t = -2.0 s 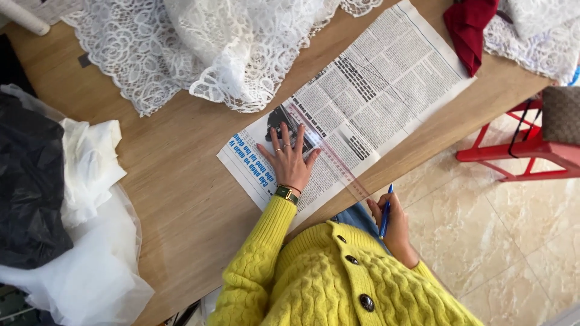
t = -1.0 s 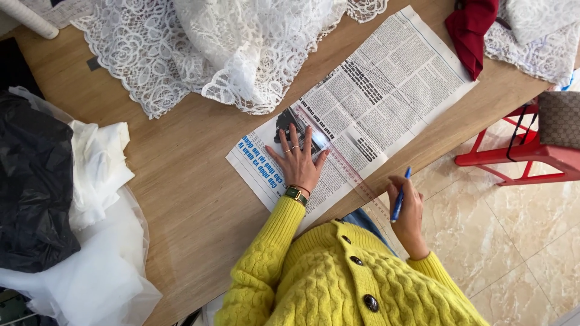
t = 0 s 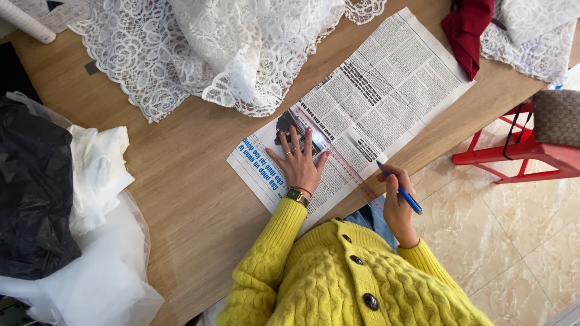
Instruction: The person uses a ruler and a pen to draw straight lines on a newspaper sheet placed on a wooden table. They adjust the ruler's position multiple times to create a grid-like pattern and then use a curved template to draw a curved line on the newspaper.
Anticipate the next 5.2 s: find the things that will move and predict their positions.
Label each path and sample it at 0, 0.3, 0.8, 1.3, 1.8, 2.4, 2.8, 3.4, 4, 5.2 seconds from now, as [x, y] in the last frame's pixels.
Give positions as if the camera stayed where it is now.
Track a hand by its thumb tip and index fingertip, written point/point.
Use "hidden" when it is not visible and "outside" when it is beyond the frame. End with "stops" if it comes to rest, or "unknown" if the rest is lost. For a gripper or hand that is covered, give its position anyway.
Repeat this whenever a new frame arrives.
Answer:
clear ruler with red markings: [376, 206] [371, 202] [368, 196] [368, 194] [379, 193] outside [299, 282] [301, 279] [287, 271] [282, 270]
blue ballpoint pen: [401, 188] [370, 156] [314, 95] [359, 145] [419, 213] [352, 178] [325, 196] [325, 196] [324, 195] [293, 159]
left hand: [329, 151]/[309, 129] [329, 151]/[309, 129] [327, 151]/[308, 129] [327, 151]/[309, 128] [330, 149]/[299, 126] [180, 322]/[197, 295] [290, 268]/[287, 271] [290, 256]/[296, 271] [279, 253]/[286, 267] [276, 249]/[284, 266]
right hand: [394, 174]/[383, 166] [348, 151]/[351, 145] [298, 103]/[301, 99] [345, 142]/[345, 137] [400, 209]/[412, 216] [340, 190]/[341, 182] [323, 210]/[319, 200] [321, 211]/[317, 202] [319, 208]/[316, 201] [275, 179]/[273, 180]

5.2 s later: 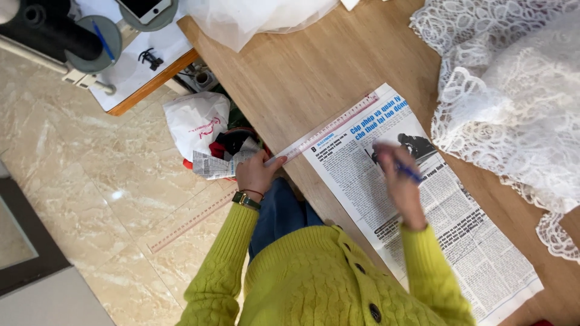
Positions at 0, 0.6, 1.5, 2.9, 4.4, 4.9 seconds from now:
clear ruler with red markings: [266, 166] [265, 169] [266, 170] [343, 133] [357, 130] [357, 128]
blue ballpoint pen: [401, 167] [408, 98] [415, 107] [406, 223] [470, 187] [467, 187]
left hand: [288, 157]/[269, 167] [287, 157]/[268, 168] [289, 157]/[268, 169] [315, 93]/[324, 93] [306, 92]/[303, 87] [313, 95]/[308, 82]
right hand: [378, 150]/[374, 148] [394, 89]/[391, 93] [403, 97]/[397, 100] [395, 202]/[403, 214] [460, 172]/[454, 179] [457, 173]/[453, 180]

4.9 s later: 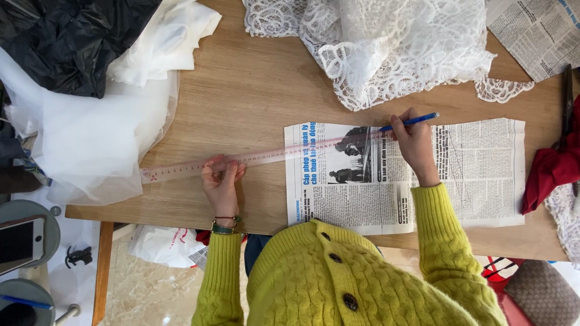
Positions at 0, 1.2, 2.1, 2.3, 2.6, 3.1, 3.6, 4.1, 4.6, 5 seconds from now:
clear ruler with red markings: [292, 151] [291, 150] [294, 149] [294, 149] [294, 150] [346, 209] [409, 249] [420, 269] [383, 285] [380, 287]
blue ballpoint pen: [409, 122] [380, 126] [309, 138] [339, 134] [285, 151] [371, 220] [420, 263] [434, 295] [388, 291] [385, 292]
left hand: [235, 162]/[221, 156] [235, 161]/[222, 157] [234, 159]/[224, 156] [234, 159]/[224, 157] [234, 158]/[224, 157] [278, 195]/[267, 186] [366, 210]/[358, 197] [370, 203]/[377, 176] [377, 207]/[378, 175] [378, 211]/[377, 176]
right hand: [393, 118]/[395, 125] [362, 126]/[368, 129] [297, 139]/[300, 141] [319, 135]/[325, 136] [267, 153]/[267, 154] [351, 214]/[360, 209] [403, 252]/[415, 254] [420, 280]/[429, 288] [374, 276]/[382, 283] [374, 276]/[381, 283]

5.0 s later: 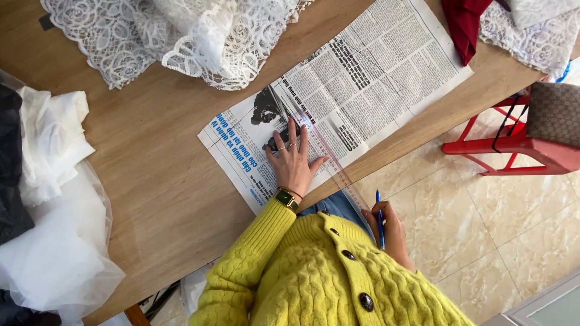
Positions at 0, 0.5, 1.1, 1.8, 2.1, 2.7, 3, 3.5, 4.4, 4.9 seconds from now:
clear ruler with red markings: [369, 220] [367, 214] [366, 213] [363, 209] [359, 203] [359, 201] [369, 176] [319, 106] [313, 104] [313, 101]
blue ballpoint pen: [380, 220] [380, 216] [378, 214] [320, 108] [306, 99] [367, 206] [378, 190] [321, 114] [388, 36] [386, 36]
left hand: [325, 157]/[303, 127] [324, 155]/[301, 127] [322, 155]/[299, 127] [323, 155]/[299, 126] [324, 153]/[300, 125] [322, 155]/[300, 126] [323, 157]/[299, 134] [324, 148]/[301, 130] [322, 144]/[291, 127] [323, 143]/[291, 126]
right hand: [363, 213]/[373, 215] [362, 209]/[373, 211] [360, 208]/[372, 210] [304, 113]/[305, 110] [292, 106]/[295, 104] [359, 209]/[364, 185] [378, 194]/[373, 170] [316, 121]/[300, 115] [372, 56]/[374, 35] [373, 58]/[375, 36]

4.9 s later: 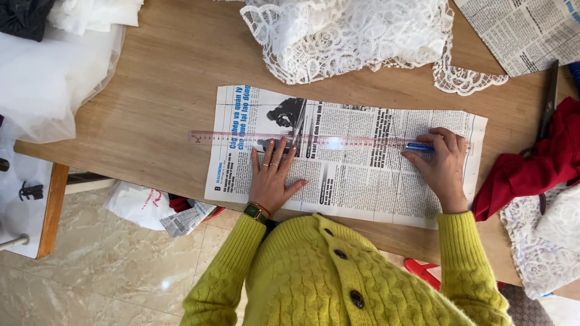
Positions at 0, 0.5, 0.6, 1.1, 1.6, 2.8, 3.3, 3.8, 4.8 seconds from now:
clear ruler with red markings: [330, 143] [331, 143] [329, 143] [329, 142] [331, 142] [329, 142] [327, 141] [318, 113] [361, 84]
blue ballpoint pen: [428, 148] [428, 147] [427, 146] [429, 145] [407, 134] [443, 135] [409, 152] [392, 137] [515, 155]
left hand: [307, 181]/[296, 146] [308, 180]/[296, 146] [308, 180]/[296, 146] [310, 179]/[296, 144] [334, 175]/[320, 147] [350, 181]/[343, 144] [346, 180]/[339, 147] [333, 181]/[326, 143] [310, 180]/[309, 143]
right hand: [404, 154]/[420, 140] [404, 154]/[422, 141] [404, 154]/[422, 139] [406, 150]/[422, 138] [390, 130]/[383, 132] [426, 135]/[427, 135] [393, 155]/[397, 141] [370, 137]/[384, 127] [518, 151]/[527, 142]

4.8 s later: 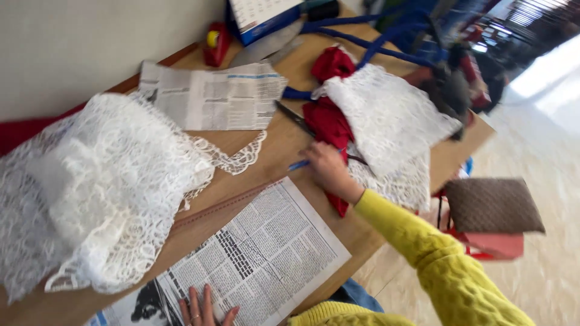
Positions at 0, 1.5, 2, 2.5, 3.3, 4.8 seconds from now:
blue ballpoint pen: [306, 163] hidden hidden hidden [215, 222] [256, 213]
translucent French curve template: [267, 48] hidden hidden hidden [195, 280] [178, 297]
left hand: [238, 308]/[207, 287] [248, 303]/[215, 283] [249, 302]/[215, 282] [248, 301]/[215, 281] [244, 311]/[213, 289] [247, 316]/[200, 293]

